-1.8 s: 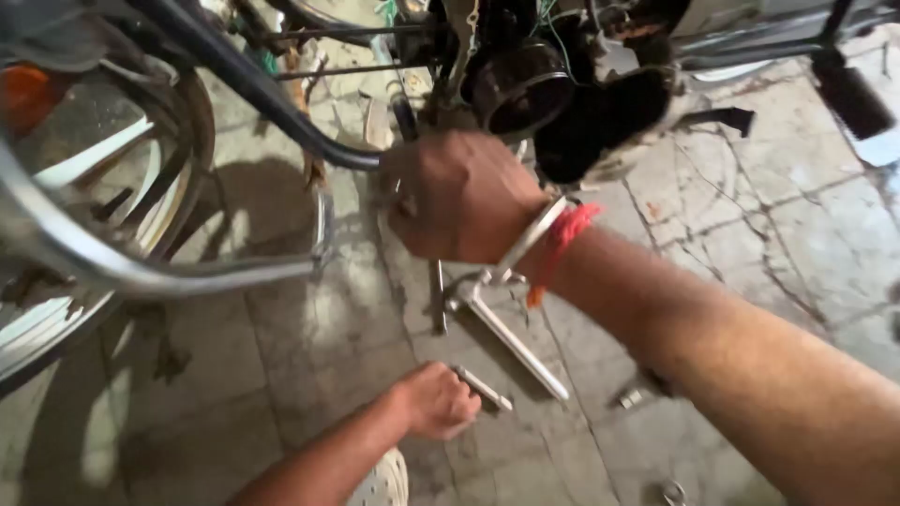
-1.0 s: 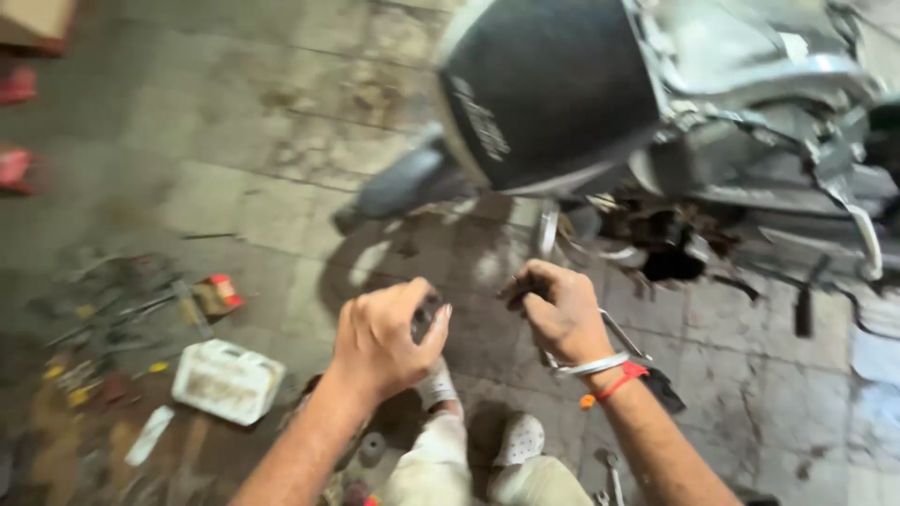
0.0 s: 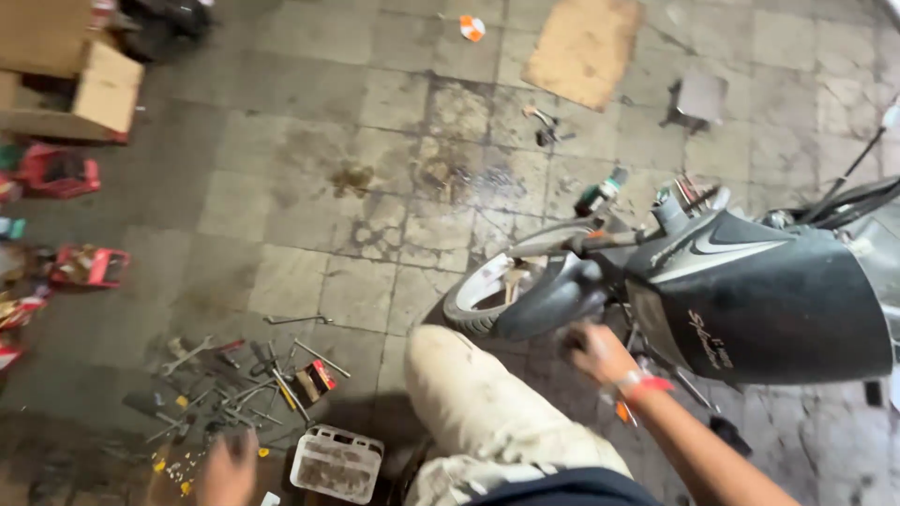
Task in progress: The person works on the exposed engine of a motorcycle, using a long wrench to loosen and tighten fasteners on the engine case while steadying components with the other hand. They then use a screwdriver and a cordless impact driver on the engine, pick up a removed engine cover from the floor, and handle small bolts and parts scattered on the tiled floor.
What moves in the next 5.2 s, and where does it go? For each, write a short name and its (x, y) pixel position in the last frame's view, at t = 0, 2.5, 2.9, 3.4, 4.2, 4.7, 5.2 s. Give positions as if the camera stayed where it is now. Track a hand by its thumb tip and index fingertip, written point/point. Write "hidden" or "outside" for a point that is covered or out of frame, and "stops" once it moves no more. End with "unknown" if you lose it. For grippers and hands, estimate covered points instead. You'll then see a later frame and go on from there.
left hand: (253, 435)/(238, 432) outside outside outside outside outside outside
right hand: (574, 355)/(566, 343) (737, 6)/(734, 12) outside outside (867, 307)/(847, 314) (848, 310)/(839, 316) (838, 261)/(838, 251)

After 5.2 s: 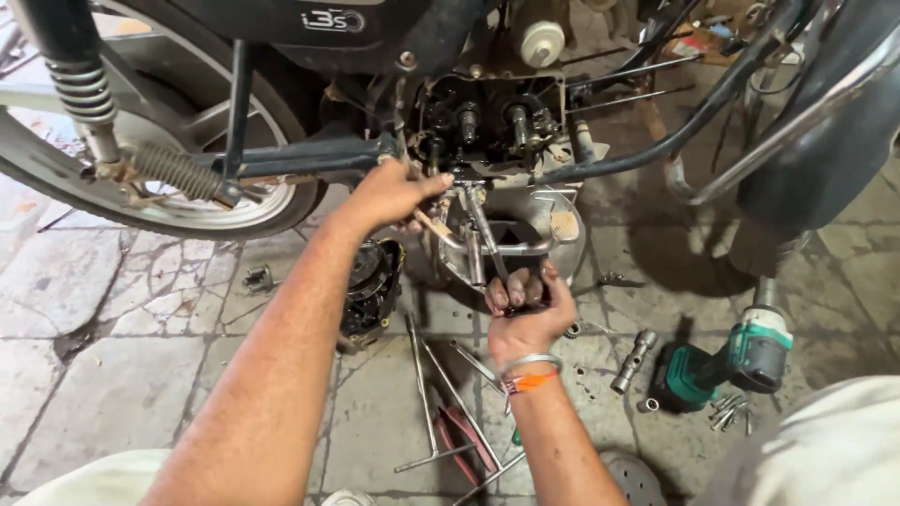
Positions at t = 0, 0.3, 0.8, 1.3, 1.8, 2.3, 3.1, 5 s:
oily steel gear-shift shaft: (489, 247) (477, 237) (447, 232) (350, 258) (349, 306) (345, 311) (355, 313) (355, 313)
left hand: (444, 175)/(427, 196) (440, 188)/(445, 176) (424, 203)/(423, 193) (284, 174)/(276, 165) (324, 234)/(312, 216) (325, 226)/(318, 206) (364, 264)/(353, 241) (422, 238)/(428, 221)
right hand: (547, 258)/(539, 286) (540, 265)/(533, 301) (512, 251)/(505, 291) (384, 276)/(391, 260) (351, 296)/(357, 293) (351, 298)/(371, 312) (506, 324)/(496, 275) unknown

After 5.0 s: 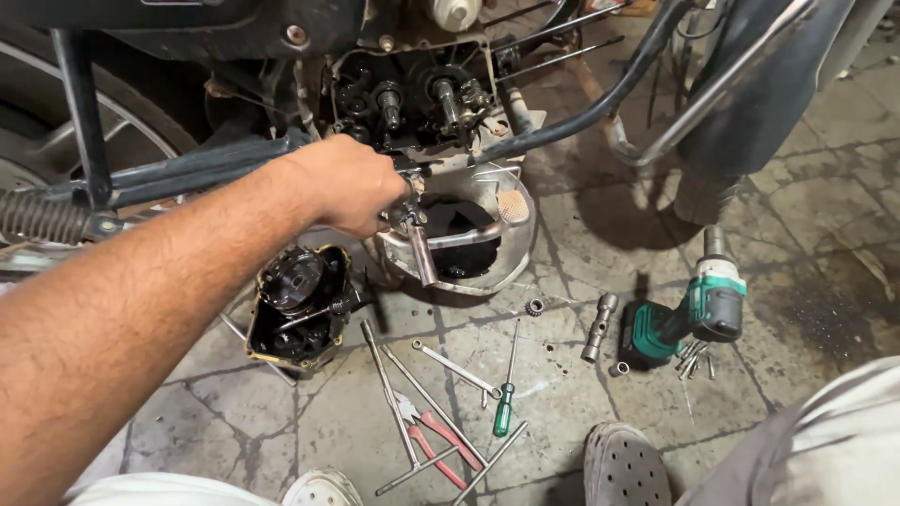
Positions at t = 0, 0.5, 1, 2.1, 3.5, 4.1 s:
left hand: (366, 224)/(370, 205) (366, 220)/(370, 201) (388, 212)/(379, 192) (442, 212)/(426, 183) (399, 105)/(418, 120) (399, 104)/(418, 118)

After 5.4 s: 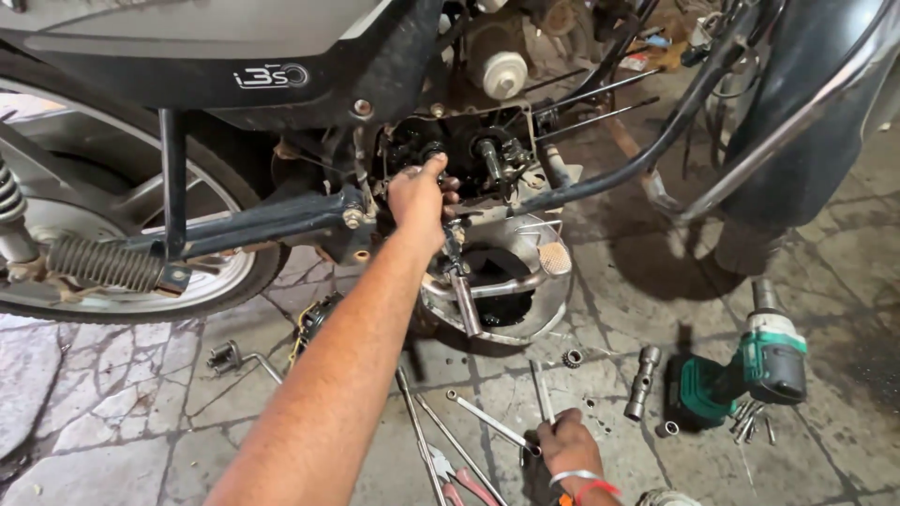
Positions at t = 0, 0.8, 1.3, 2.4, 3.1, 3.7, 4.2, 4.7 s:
green-handled screwdriver: (547, 413) (536, 163) (527, 160) (516, 151) (518, 147) (515, 153) (517, 151) (519, 165)
left hand: (443, 158)/(435, 171) (430, 170)/(437, 182) (434, 173)/(442, 182) (435, 172)/(444, 184) (433, 175)/(441, 183) (435, 174)/(441, 186) (442, 167)/(452, 186) (439, 167)/(457, 189)
right hand: (543, 429)/(557, 430) (569, 182)/(551, 151) (553, 175)/(540, 156) (557, 163)/(542, 144) (560, 156)/(539, 135) (541, 154)/(544, 146) (546, 159)/(543, 144) (548, 176)/(539, 165)

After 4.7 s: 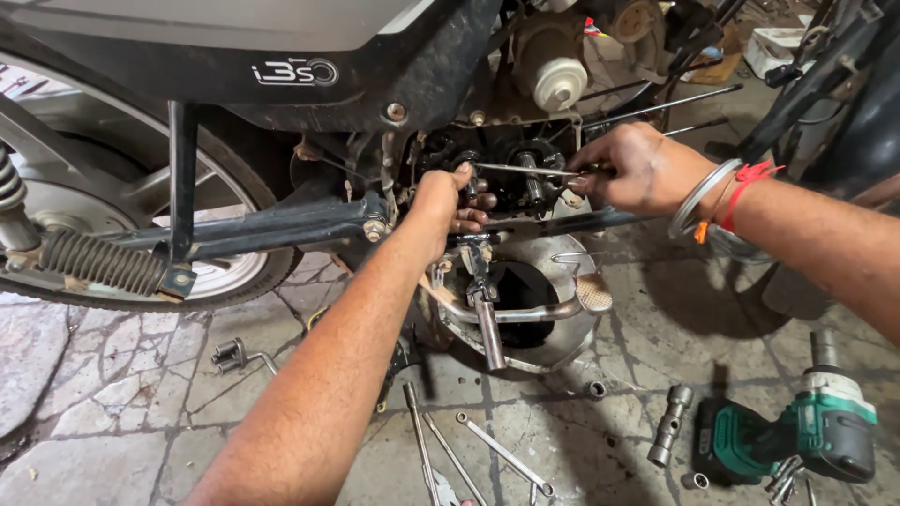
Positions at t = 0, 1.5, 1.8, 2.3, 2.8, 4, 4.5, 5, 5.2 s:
green-handled screwdriver: (555, 173) (548, 147) (568, 142) (560, 158) (556, 162) (544, 162) (560, 143) (552, 152) (552, 152)
right hand: (585, 186)/(576, 172) (595, 169)/(565, 140) (601, 152)/(585, 131) (590, 164)/(575, 153) (581, 173)/(578, 157) (580, 176)/(552, 153) (589, 163)/(575, 138) (575, 167)/(565, 145) (577, 167)/(566, 143)

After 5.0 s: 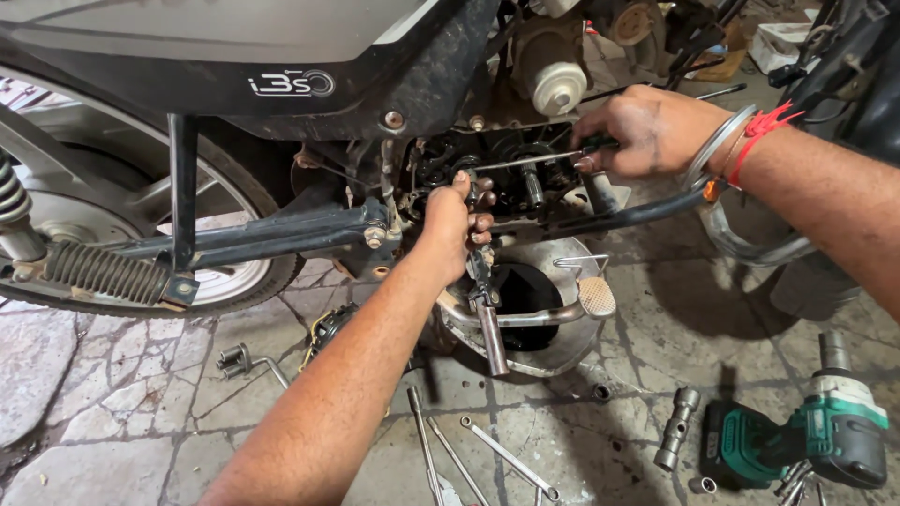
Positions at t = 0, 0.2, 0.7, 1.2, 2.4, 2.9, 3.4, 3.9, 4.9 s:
green-handled screwdriver: (562, 156) (563, 155) (560, 151) (558, 148) (557, 146) (552, 147) (550, 146) (564, 143) (563, 138)
right hand: (587, 171)/(576, 148) (588, 171)/(577, 146) (607, 165)/(579, 143) (619, 161)/(582, 137) (591, 156)/(571, 138) (604, 165)/(575, 142) (611, 163)/(577, 140) (585, 130)/(586, 133) (587, 137)/(599, 120)

